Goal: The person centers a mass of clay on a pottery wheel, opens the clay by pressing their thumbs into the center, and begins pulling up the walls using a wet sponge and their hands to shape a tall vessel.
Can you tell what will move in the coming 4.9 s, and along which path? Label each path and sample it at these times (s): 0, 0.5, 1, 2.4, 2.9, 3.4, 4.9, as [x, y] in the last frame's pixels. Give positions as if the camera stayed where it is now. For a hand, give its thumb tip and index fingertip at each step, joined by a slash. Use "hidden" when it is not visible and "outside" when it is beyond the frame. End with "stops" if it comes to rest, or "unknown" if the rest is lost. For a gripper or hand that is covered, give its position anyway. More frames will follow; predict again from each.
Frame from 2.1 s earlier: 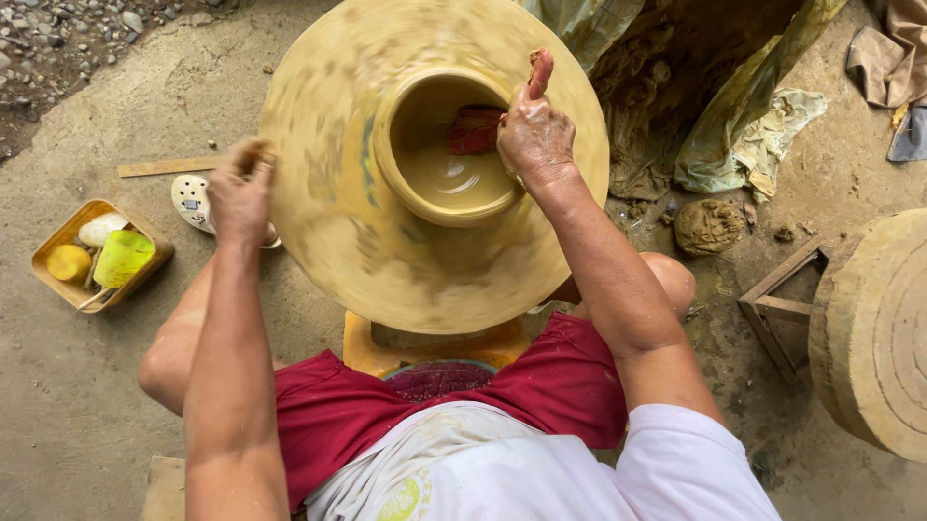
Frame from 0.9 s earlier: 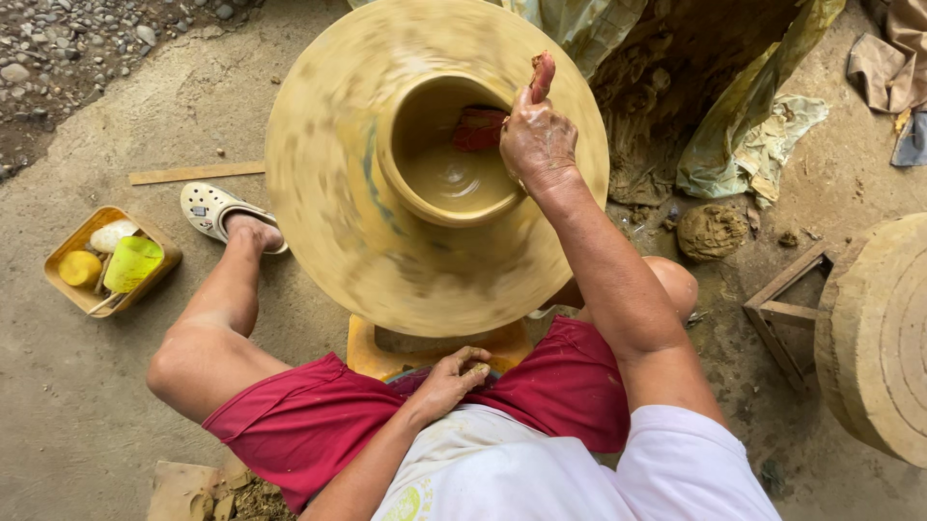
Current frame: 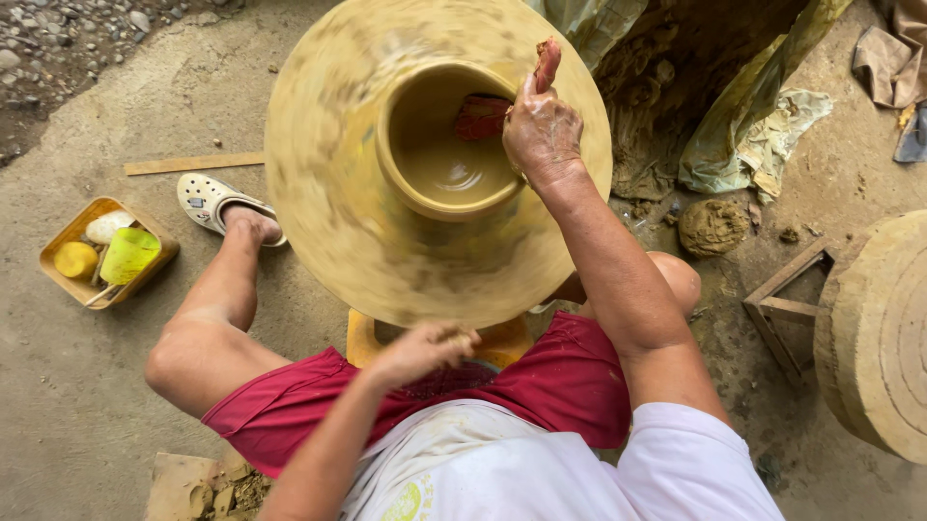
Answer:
red wet cloth: [488, 113] [489, 112] [488, 118] [484, 135] [531, 126] [870, 328] [657, 342]
left hand: [466, 338]/[473, 336] [382, 287]/[386, 290] [481, 344]/[481, 335] [480, 344]/[480, 336] [479, 340]/[478, 331] [431, 342]/[434, 324] [434, 348]/[434, 330]
right hand: [520, 107]/[535, 91] [515, 107]/[541, 63] [511, 101]/[535, 94] [520, 116]/[535, 97] [574, 92]/[604, 46] [923, 346]/outside [668, 394]/[679, 397]

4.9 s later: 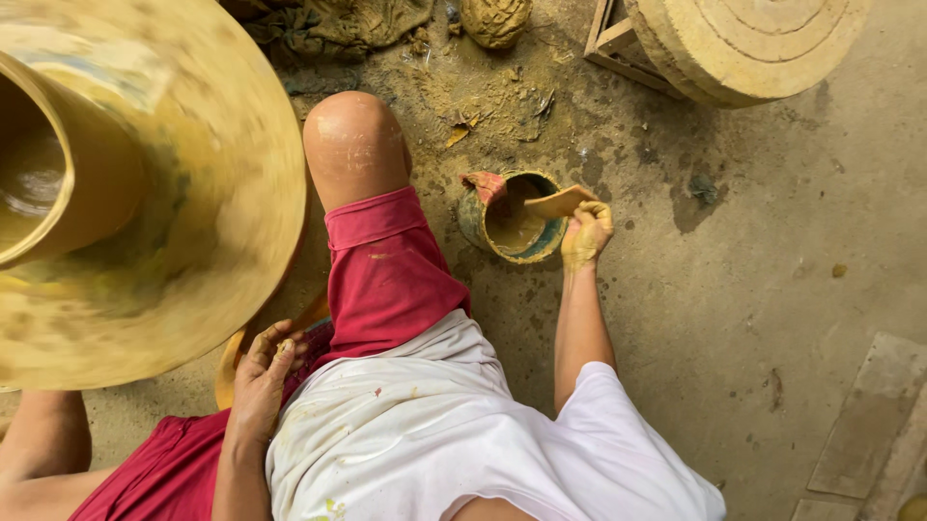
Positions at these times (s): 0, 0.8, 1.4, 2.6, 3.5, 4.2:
round pottery wheel: [80, 181] [62, 160] [133, 153] stops
wet clay pot: [51, 162] [51, 162] [51, 162] [67, 131] [66, 141] [73, 142]
flat wooden shaping rib: [561, 203] [554, 100] outside [239, 94] [221, 83] [216, 77]
left hand: [288, 344]/[288, 324] [135, 326]/[111, 323] [290, 292]/[293, 274] [155, 28]/[179, 97] [196, 47]/[164, 97] [209, 58]/[165, 100]
right hand: [578, 207]/[587, 202] [525, 262]/[518, 238] outside [227, 111]/[210, 97] [210, 110]/[198, 73] [209, 104]/[204, 75]

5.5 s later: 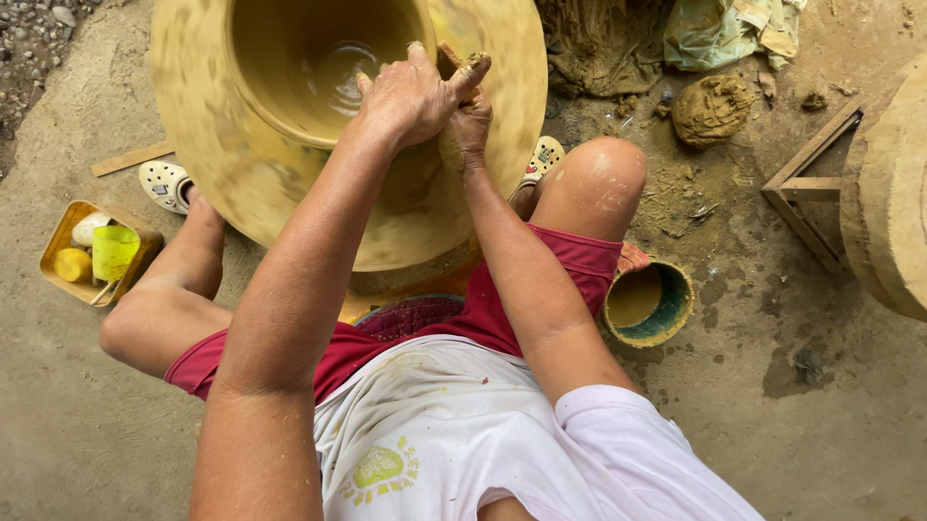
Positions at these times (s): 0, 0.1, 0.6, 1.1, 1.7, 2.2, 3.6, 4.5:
round pottery wheel: [349, 81] [349, 81] [349, 81] [349, 81] [349, 81] [349, 81] [361, 103] [309, 91]
wet clay pot: [330, 65] [332, 64] [331, 72] [326, 75] [331, 76] [332, 81] [328, 88] [328, 88]
flat wooden shaping rib: [453, 61] [455, 61] [451, 69] [454, 69] [454, 69] [452, 72] [663, 312] hidden
left hand: [488, 66]/[414, 68] [489, 71]/[413, 61] [487, 86]/[406, 35] [493, 91]/[399, 31] [490, 95]/[402, 34] [488, 103]/[405, 41] [269, 225]/[241, 225] [270, 212]/[290, 205]
right hand: [434, 87]/[445, 55] [433, 85]/[447, 53] [433, 89]/[444, 63] [431, 90]/[446, 60] [426, 95]/[446, 63] [442, 93]/[446, 63] [679, 301]/[686, 295] [558, 25]/[553, 10]

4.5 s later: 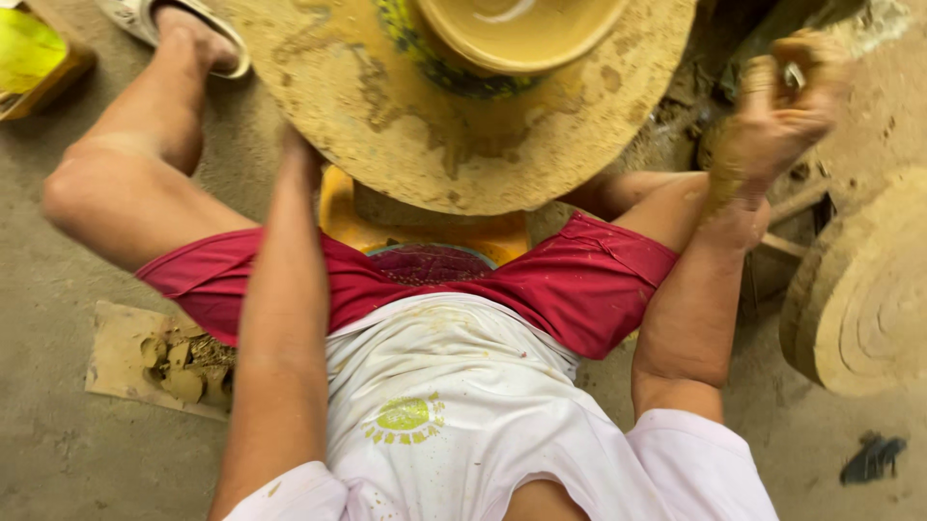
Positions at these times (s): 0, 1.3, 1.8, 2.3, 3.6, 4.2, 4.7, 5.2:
thin cutting string: hidden [335, 305] [282, 319] [145, 356] [297, 53] [869, 33] outside outside
left hand: [319, 97]/[334, 99] [337, 336]/[315, 332] [227, 316]/[224, 298] outside outside outside outside outside
right hand: [768, 73]/[782, 59] [750, 30]/outside [817, 37]/[839, 9] [557, 148]/[550, 54] [437, 127]/[414, 127] outside outside outside

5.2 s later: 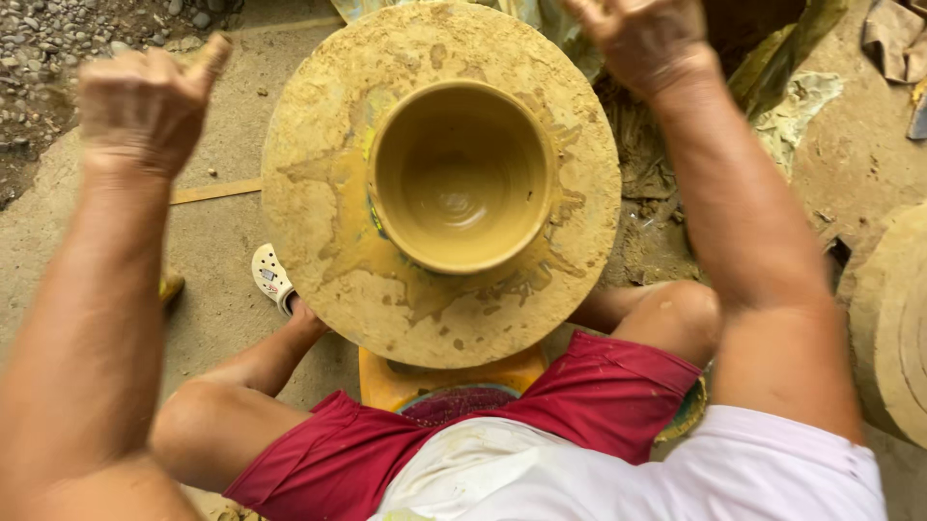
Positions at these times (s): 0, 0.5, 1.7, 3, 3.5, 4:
thin cutting string: [311, 25] [329, 100] [418, 251] [268, 514] hidden hidden
left hand: [210, 76]/[170, 78] [236, 144]/[248, 117] [433, 336]/[429, 336] [97, 415]/[96, 393] unknown
right hand: [587, 4]/outside [549, 90]/[545, 84] [532, 194]/[513, 177] [562, 459]/[548, 480] outside [799, 155]/[839, 154]

